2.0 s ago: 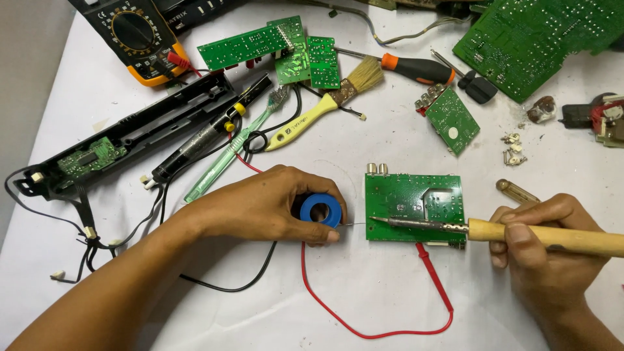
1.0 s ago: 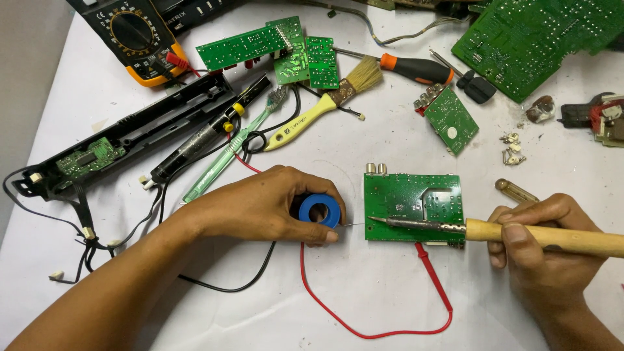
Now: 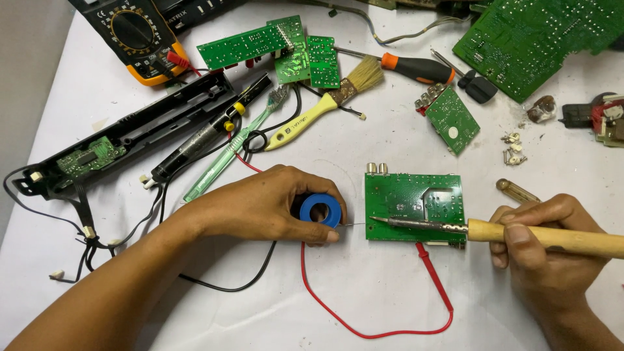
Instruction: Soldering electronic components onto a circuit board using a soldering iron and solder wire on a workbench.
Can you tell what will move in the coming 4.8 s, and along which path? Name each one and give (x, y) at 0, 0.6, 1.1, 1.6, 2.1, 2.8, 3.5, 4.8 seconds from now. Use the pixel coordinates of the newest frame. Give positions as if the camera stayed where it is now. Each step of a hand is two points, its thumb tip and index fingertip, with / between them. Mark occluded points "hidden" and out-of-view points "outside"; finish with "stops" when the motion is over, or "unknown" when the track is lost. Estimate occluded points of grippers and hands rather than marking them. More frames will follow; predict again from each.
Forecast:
soldering iron with wooden handle: (497, 232) (498, 232) (508, 230) (506, 231) (505, 232) (507, 231) (522, 225) (504, 231)
left hand: (338, 242)/(341, 231) (337, 241)/(341, 230) (345, 238)/(349, 226) stops
right hand: (511, 217)/(520, 226) (512, 218)/(521, 227) (526, 214)/(535, 224) (525, 217)/(531, 226) (522, 215)/(531, 226) (525, 216)/(532, 227) (548, 211)/(555, 220) (522, 216)/(528, 225)

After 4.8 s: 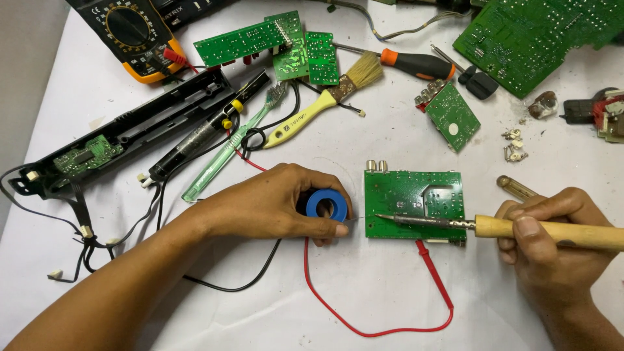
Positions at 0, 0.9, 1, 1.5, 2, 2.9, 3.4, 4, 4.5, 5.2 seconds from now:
soldering iron with wooden handle: (504, 228) (507, 228) (506, 228) (505, 228) (510, 228) (568, 166) (551, 170) (505, 170) (530, 179) (575, 172)
blue solder wire spool: (326, 208) (326, 208) (326, 208) (327, 208) (326, 208) (323, 206) (322, 205) (322, 204) (316, 183) (323, 169)
green circuit board with two metal connectors: (414, 205) (414, 205) (414, 205) (414, 205) (414, 205) (414, 205) (414, 205) (407, 196) (390, 185) (390, 185)
left hand: (349, 234)/(350, 225) (348, 234)/(349, 225) (349, 234)/(349, 225) (349, 234)/(350, 225) (349, 234)/(350, 225) (345, 236)/(352, 224) (342, 231)/(351, 219) (343, 230)/(348, 219) (344, 218)/(344, 190) (342, 189)/(336, 145)
right hand: (522, 212)/(528, 221) (524, 212)/(533, 222) (523, 212)/(531, 222) (522, 211)/(530, 222) (529, 212)/(535, 221) outside/(598, 161) (480, 235)/(540, 201) (441, 248)/(485, 190) (498, 217)/(498, 196) outside/(599, 167)

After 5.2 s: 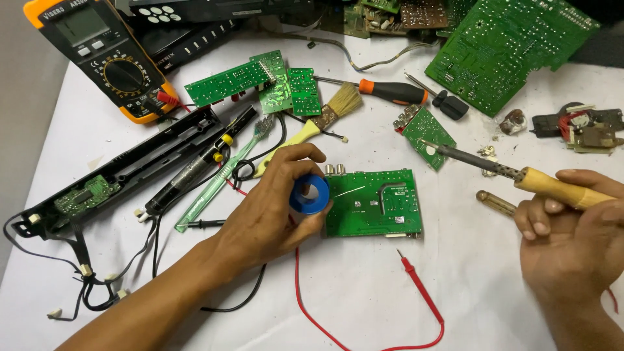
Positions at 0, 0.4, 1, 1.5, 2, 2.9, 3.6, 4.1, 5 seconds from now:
soldering iron with wooden handle: (542, 184) (566, 180) (479, 261) (489, 250) (524, 237) (552, 198) (546, 198) (550, 209) (554, 184)
blue solder wire spool: (309, 194) (328, 217) (376, 318) (372, 301) (358, 272) (319, 187) (326, 192) (316, 186) (309, 178)
left hand: (328, 211)/(319, 171) (338, 229)/(343, 189) (365, 321)/(393, 290) (379, 318)/(395, 276) (357, 287)/(374, 248) (318, 200)/(325, 166) (324, 208)/(332, 170) (313, 200)/(326, 167) (309, 191)/(319, 160)
right hand: (612, 207)/(565, 178) (599, 227)/(584, 206) (478, 338)/(480, 306) (448, 316)/(492, 290) (480, 289)/(520, 267) (608, 197)/(584, 206) (599, 197)/(582, 202) (603, 203)/(588, 211) (614, 177)/(593, 187)

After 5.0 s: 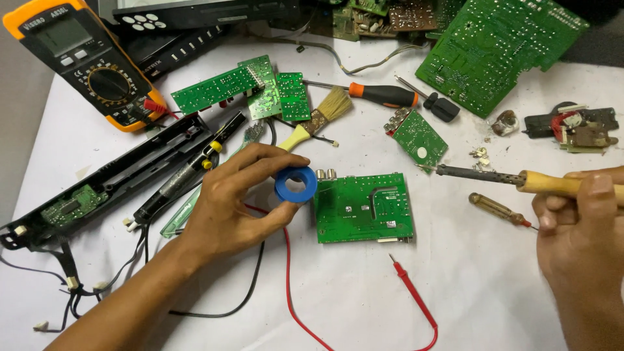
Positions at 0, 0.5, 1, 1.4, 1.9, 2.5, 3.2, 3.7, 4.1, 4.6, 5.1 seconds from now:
soldering iron with wooden handle: (544, 183) (482, 212) (460, 222) (476, 217) (481, 216) (457, 219) (449, 223) stops
blue solder wire spool: (295, 183) (293, 200) (285, 198) (290, 199) (293, 198) (286, 195) stops
left hand: (296, 196)/(305, 164) (286, 213)/(304, 189) (281, 211)/(295, 186) (284, 210)/(301, 188) (289, 208)/(302, 187) (283, 206)/(295, 183) stops
right hand: (604, 175)/(583, 186) (514, 212)/(519, 208) (497, 224)/(496, 216) (520, 216)/(506, 217) (531, 216)/(518, 217) (494, 221)/(489, 214) (484, 229)/(484, 216) stops

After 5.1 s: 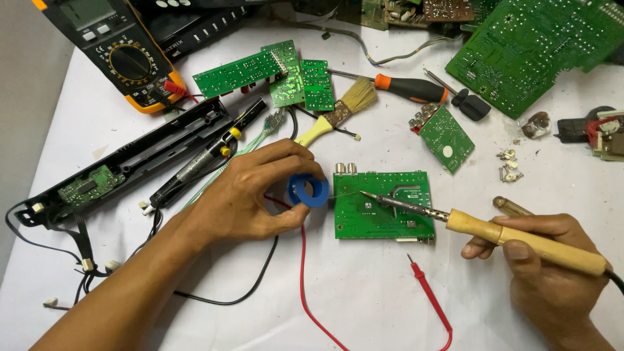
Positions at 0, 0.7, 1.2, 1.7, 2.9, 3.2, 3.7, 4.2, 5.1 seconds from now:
soldering iron with wooden handle: (473, 226) (471, 226) (471, 226) (472, 226) (497, 221) (483, 230) (478, 233) stops
right hand: (507, 235)/(505, 221) (507, 238)/(505, 222) (508, 238)/(505, 222) (509, 237)/(507, 221) (549, 232)/(532, 217) (527, 236)/(518, 226) (518, 237)/(513, 229) stops

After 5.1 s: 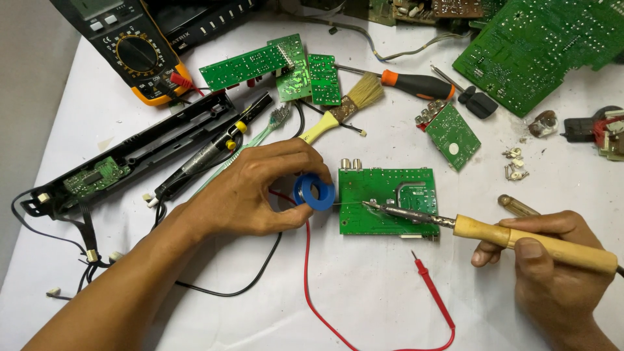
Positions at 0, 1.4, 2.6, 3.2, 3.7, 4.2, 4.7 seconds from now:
soldering iron with wooden handle: (480, 231) (494, 225) (483, 231) (482, 231) (482, 231) (503, 223) (536, 193)
right hand: (520, 234)/(516, 227) (547, 235)/(533, 226) (526, 231)/(515, 225) (525, 229)/(517, 227) (524, 229)/(517, 227) (557, 226)/(540, 222) (597, 198)/(569, 188)

